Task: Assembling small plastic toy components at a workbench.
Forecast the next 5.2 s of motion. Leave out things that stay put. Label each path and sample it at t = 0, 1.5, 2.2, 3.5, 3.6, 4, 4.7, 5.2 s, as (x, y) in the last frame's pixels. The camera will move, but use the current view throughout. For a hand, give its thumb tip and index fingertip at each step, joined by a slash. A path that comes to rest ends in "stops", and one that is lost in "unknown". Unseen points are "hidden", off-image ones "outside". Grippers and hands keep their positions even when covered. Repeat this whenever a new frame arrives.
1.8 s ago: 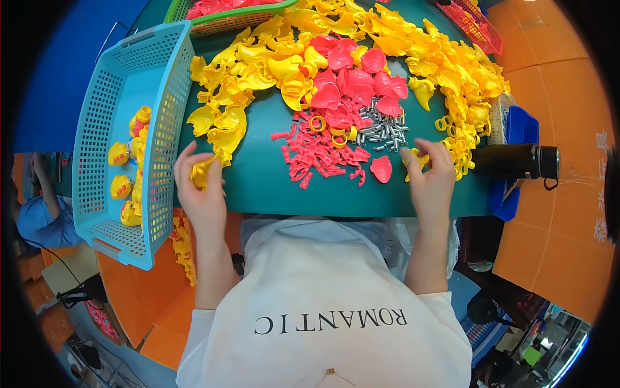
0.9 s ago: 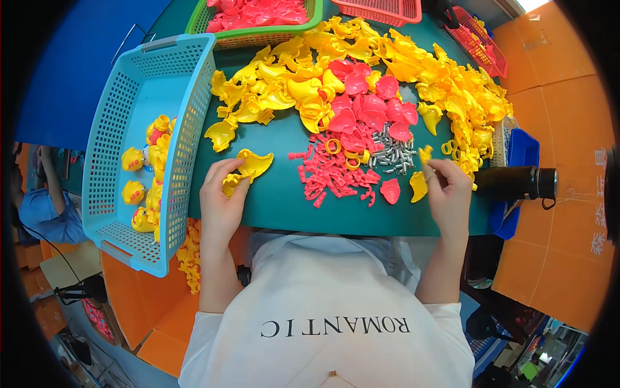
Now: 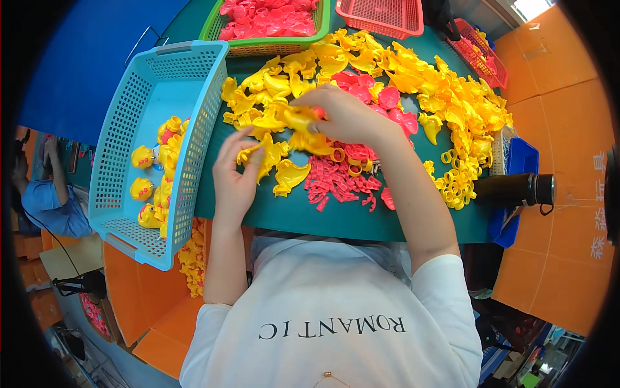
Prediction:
yellow toy body half-shell: (251, 155) (344, 228) (351, 227) (355, 229) (357, 228) (359, 227) (357, 232) (350, 228)
small pink-red ridged strip: hidden (372, 203) (361, 216) (364, 222) (366, 220) (370, 224) (366, 227) (358, 224)
small metal spring: hidden hidden hidden hidden (391, 176) (368, 210) (359, 209) (353, 208)
bunch of nested yellow shells: (305, 129) (308, 144) stops
left hand: (263, 151)/(257, 148) (350, 231)/(350, 216) (354, 226)/(353, 209) (357, 217)/(353, 212) (359, 216)/(358, 209) (360, 220)/(363, 212) (353, 219)/(361, 216) (345, 219)/(354, 213)
right hand: (313, 127)/(297, 103) (375, 208)/(381, 203) (369, 224)/(370, 216) (396, 180)/(397, 175) (397, 177)/(396, 172) (373, 211)/(369, 207) (369, 214)/(363, 211) (362, 180)/(364, 173)

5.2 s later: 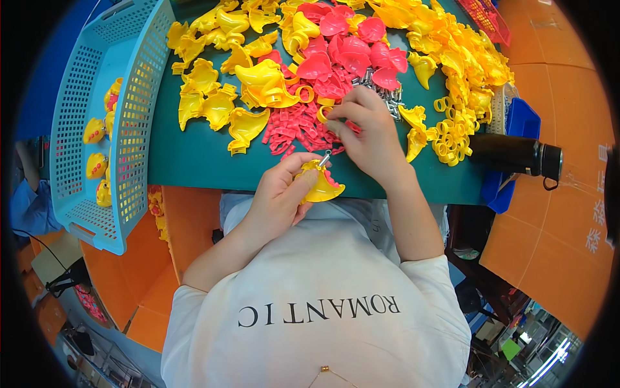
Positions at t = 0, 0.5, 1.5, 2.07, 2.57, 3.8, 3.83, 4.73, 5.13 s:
yellow toy body half-shell: (322, 184) (327, 181) (323, 179) (335, 151) (331, 138) (356, 147) (358, 148) (368, 157) (380, 171)
yellow toy body matching half: (417, 143) (417, 143) (417, 143) (417, 143) (417, 143) (417, 143) (417, 143) (403, 159) (430, 176)
pink-red oval belly piece: (383, 146) (383, 146) (383, 146) (361, 189) (368, 160) (347, 162) (349, 162) (361, 159) (374, 174)
small pink-red ridged strip: (331, 179) (336, 176) (332, 173) (345, 138) (338, 121) hidden hidden (368, 138) (382, 151)
small metal spring: (325, 159) (329, 156) (324, 155) (331, 133) (318, 120) (351, 135) (352, 135) (352, 130) (365, 141)
yellow plastic ring: (325, 113) (356, 181) (348, 164) stops
left hand: (315, 173)/(326, 166) (320, 169)/(328, 161) (318, 168)/(327, 162) (347, 173)/(328, 126) (336, 154)/(325, 114) (327, 140)/(346, 131) (329, 140)/(348, 132) (344, 142)/(359, 144) (359, 163)/(368, 154)
right hand: (336, 125)/(339, 117) (353, 188)/(355, 171) (379, 166)/(385, 148) (354, 193)/(362, 191) (370, 166)/(366, 161) (348, 177)/(351, 155) (349, 176)/(353, 154) (416, 157)/(420, 142) (398, 199)/(425, 147)

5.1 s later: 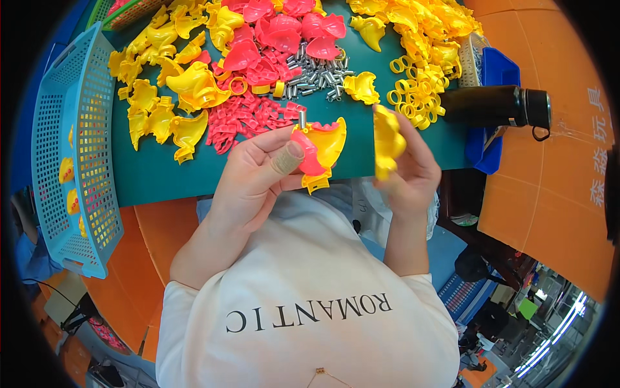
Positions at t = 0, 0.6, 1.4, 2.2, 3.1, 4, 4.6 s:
yellow toy body half-shell: (325, 148) (328, 159) (298, 178) (318, 184) (303, 182) (315, 201) (325, 214)
yellow toy body matching half: (387, 143) (344, 170) (304, 168) (313, 212) (313, 193) (312, 204) (327, 207)
pink-red oval belly piece: (307, 153) (313, 161) (303, 167) (332, 187) (319, 174) (332, 207) (342, 231)
small metal spring: (302, 119) (306, 123) (318, 130) (368, 168) (316, 131) (337, 157) (360, 184)
left hand: (295, 144)/(311, 132) (305, 152)/(316, 133) (333, 190)/(311, 119) (327, 212)/(321, 158) (312, 191)/(313, 135) (330, 239)/(328, 156) (332, 279)/(342, 182)
right hand: (357, 176)/(381, 112) (343, 223)/(357, 136) (315, 202)/(334, 153) (344, 218)/(329, 138) (317, 222)/(332, 148) (330, 255)/(349, 177) (360, 256)/(370, 200)

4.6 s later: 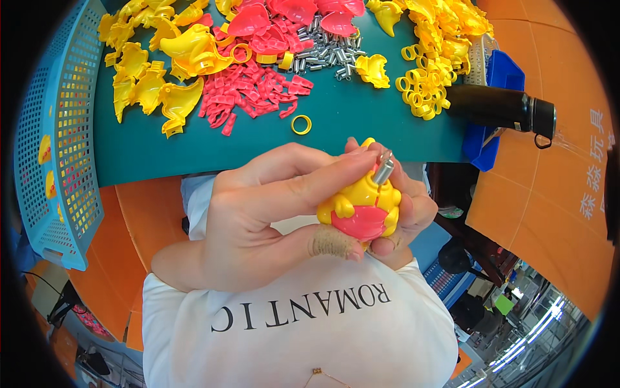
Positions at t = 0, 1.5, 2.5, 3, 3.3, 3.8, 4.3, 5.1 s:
yellow toy body half-shell: (341, 202) (307, 115) (292, 153) (49, 183) hidden hidden hidden hidden
yellow toy body half-shell: (179, 104) (179, 104) (179, 104) (179, 104) (179, 104) (127, 122) (204, 145) (264, 134)
yellow toy body matching half: (384, 202) (315, 131) (302, 165) (51, 193) hidden hidden hidden hidden
pink-red oval belly piece: (360, 222) (299, 122) (101, 156) (48, 179) hidden hidden hidden hidden
small metal spring: (383, 172) (317, 124) hidden hidden hidden hidden hidden hidden
left hand: (343, 273)/(367, 168) (259, 125)/(258, 104) (317, 148)/(322, 127) (51, 166)/(30, 172) (185, 120)/(164, 105) (121, 121)/(109, 114) (210, 142)/(212, 112) (277, 144)/(275, 108)
right hand: (374, 249)/(393, 190) (313, 142)/(316, 104) (317, 156)/(319, 126) (371, 86)/(383, 74) (306, 93)/(312, 78) (257, 128)/(256, 116) (253, 127)/(251, 110) (300, 125)/(293, 108)

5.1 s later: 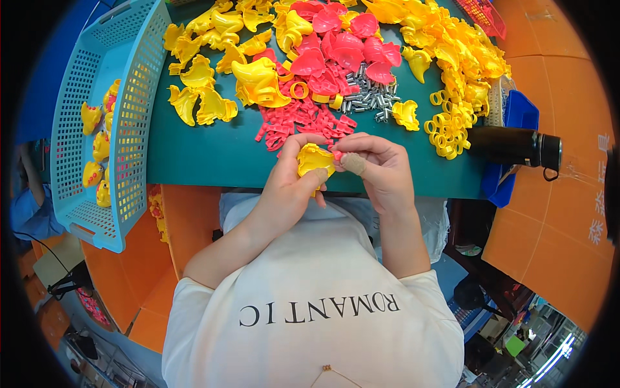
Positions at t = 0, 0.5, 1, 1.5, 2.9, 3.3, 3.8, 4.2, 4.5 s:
yellow toy body half-shell: (315, 162) (324, 163) (317, 165) (327, 176) (328, 175) (302, 156) (288, 127) (321, 132) (326, 133)
pink-red oval belly piece: hidden hidden hidden hidden hidden hidden (347, 72) (338, 132) (336, 137)
small pink-red ridged strip: (337, 156) (333, 148) (330, 162) (338, 165) (336, 171) (313, 145) (295, 104) hidden hidden
small metal spring: hidden hidden hidden hidden (326, 156) (294, 129) (276, 100) (320, 104) (325, 107)
left hand: (324, 172)/(324, 141) (328, 168)/(327, 140) (325, 155)/(318, 150) (333, 164)/(333, 154) (322, 160)/(332, 155) (293, 146)/(303, 131) (262, 123)/(277, 100) (295, 116)/(314, 99) (299, 120)/(320, 104)
right hand: (345, 158)/(341, 143) (340, 156)/(340, 145) (333, 171)/(332, 158) (383, 121)/(382, 114) (336, 152)/(336, 144) (327, 82)/(333, 68) (343, 78)/(341, 70) (346, 152)/(350, 134) (343, 160)/(348, 149)

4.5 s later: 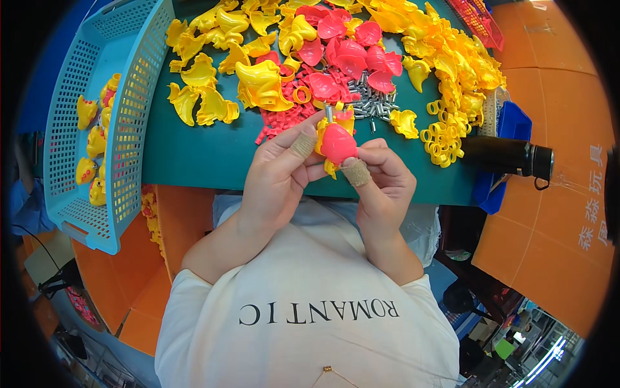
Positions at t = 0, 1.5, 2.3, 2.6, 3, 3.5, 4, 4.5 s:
yellow toy body half-shell: (330, 139) (349, 145) (351, 156) (350, 164) (367, 169) (372, 175) (361, 183) (361, 184)
yellow toy body matching half: (404, 123) (402, 121) (396, 166) (399, 167) (413, 184) (399, 188) (389, 183) (385, 186)
pink-red oval belly piece: (338, 144) (334, 147) (334, 156) (333, 164) (352, 172) (360, 178) (366, 176) (373, 180)
small pink-red ridged strip: hidden (354, 125) (354, 138) (355, 146) (371, 148) (379, 153) hidden hidden
small metal spring: (328, 113) (336, 117) (338, 128) (336, 137) (353, 139) (362, 143) (369, 142) (380, 142)
left hand: (303, 125)/(323, 110) (325, 129)/(342, 125) (324, 139)/(341, 136) (324, 146)/(341, 145) (342, 160)/(352, 147) (357, 167)/(358, 148) (363, 170)/(365, 145) (367, 182)/(366, 142)
right hand: (345, 166)/(350, 155) (406, 135)/(408, 125) (393, 162)/(391, 152) (395, 175)/(400, 144) (393, 232)/(428, 159) (375, 235)/(411, 169) (365, 228)/(398, 167) (351, 229)/(386, 173)

